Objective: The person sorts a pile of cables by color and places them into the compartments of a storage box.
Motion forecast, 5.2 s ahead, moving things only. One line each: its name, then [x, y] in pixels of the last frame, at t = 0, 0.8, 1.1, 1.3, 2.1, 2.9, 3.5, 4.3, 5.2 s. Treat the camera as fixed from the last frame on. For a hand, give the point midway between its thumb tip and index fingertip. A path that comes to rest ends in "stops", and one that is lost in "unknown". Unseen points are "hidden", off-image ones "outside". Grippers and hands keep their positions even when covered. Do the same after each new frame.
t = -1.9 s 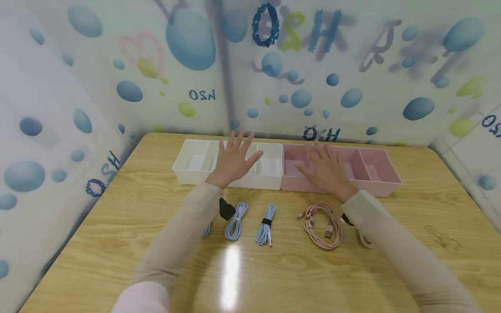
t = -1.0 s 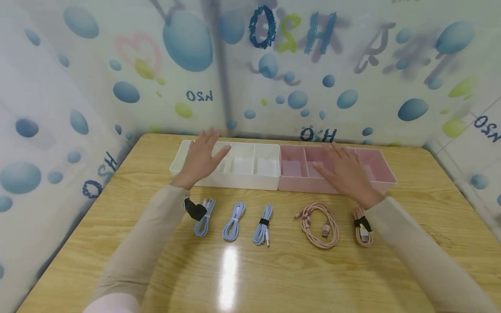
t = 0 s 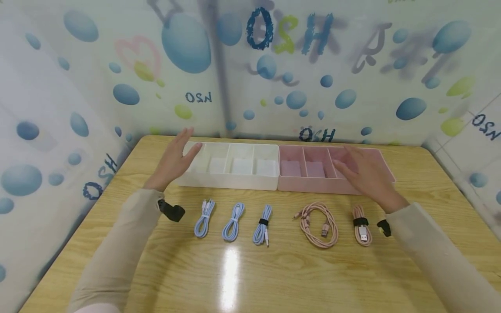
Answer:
right hand: [335, 153] [352, 159] [361, 163] [367, 166] [376, 182] [374, 192] [371, 199] [369, 210] [361, 216]

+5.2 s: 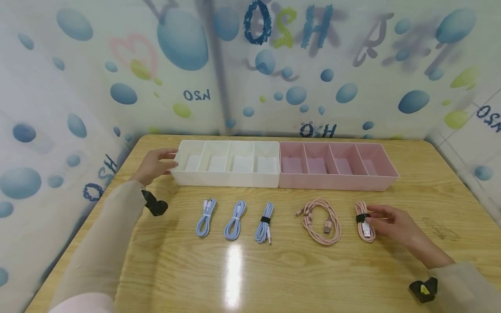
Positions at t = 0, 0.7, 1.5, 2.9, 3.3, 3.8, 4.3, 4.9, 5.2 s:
pink cable bundle with black strap: [365, 222] [364, 222] [362, 224] [366, 225] [366, 223] [366, 222] [367, 218] [367, 216] [371, 209]
right hand: [363, 213] [360, 215] [358, 219] [361, 218] [362, 216] [362, 215] [363, 211] [364, 208] [366, 202]

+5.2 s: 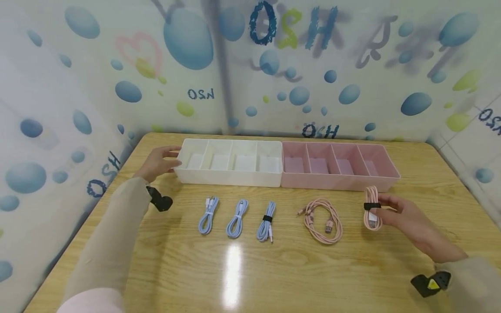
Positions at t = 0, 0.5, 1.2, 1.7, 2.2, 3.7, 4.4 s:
pink cable bundle with black strap: [373, 209] [375, 197] [375, 187] [378, 173] [378, 161] [365, 142] [360, 142]
right hand: [368, 202] [372, 193] [371, 184] [374, 171] [372, 157] [359, 138] [353, 136]

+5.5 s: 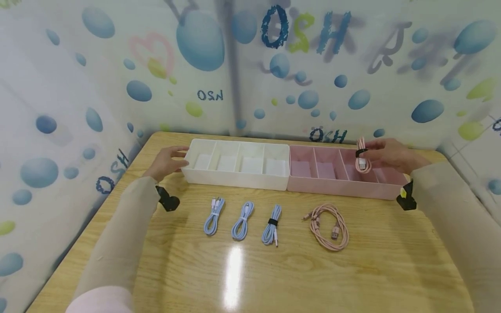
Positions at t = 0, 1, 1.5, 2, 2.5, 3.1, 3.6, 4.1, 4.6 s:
pink cable bundle with black strap: [362, 156] [357, 158] [353, 161] [350, 164] [348, 165] [348, 165] [347, 165] [349, 169] [351, 171]
right hand: [356, 151] [349, 156] [346, 158] [344, 161] [343, 163] [342, 164] [342, 164] [344, 161] [347, 158]

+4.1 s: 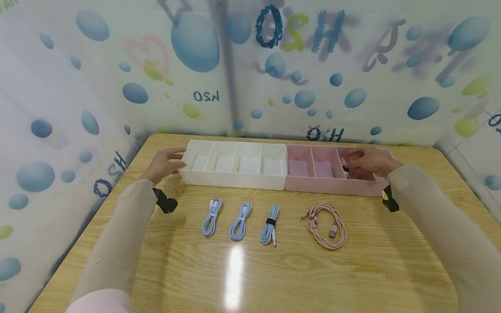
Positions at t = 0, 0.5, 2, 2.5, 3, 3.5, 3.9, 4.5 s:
right hand: [341, 160] [344, 156] [336, 170] [329, 179] [330, 190] [334, 203] [333, 207] [332, 209]

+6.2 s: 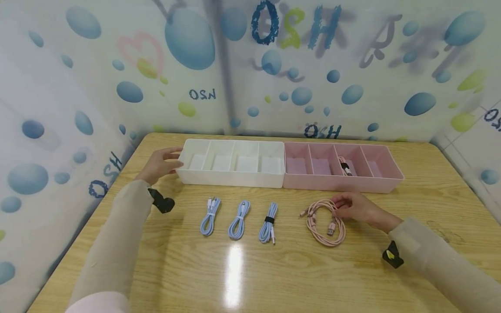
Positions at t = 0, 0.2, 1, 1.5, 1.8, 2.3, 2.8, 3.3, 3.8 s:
loosely coiled pink cable: [326, 223] [326, 223] [327, 222] [327, 222] [328, 222] [329, 221] [330, 218] [332, 214] [335, 209]
right hand: [327, 208] [327, 208] [327, 207] [328, 205] [330, 205] [332, 205] [335, 202] [337, 199] [340, 193]

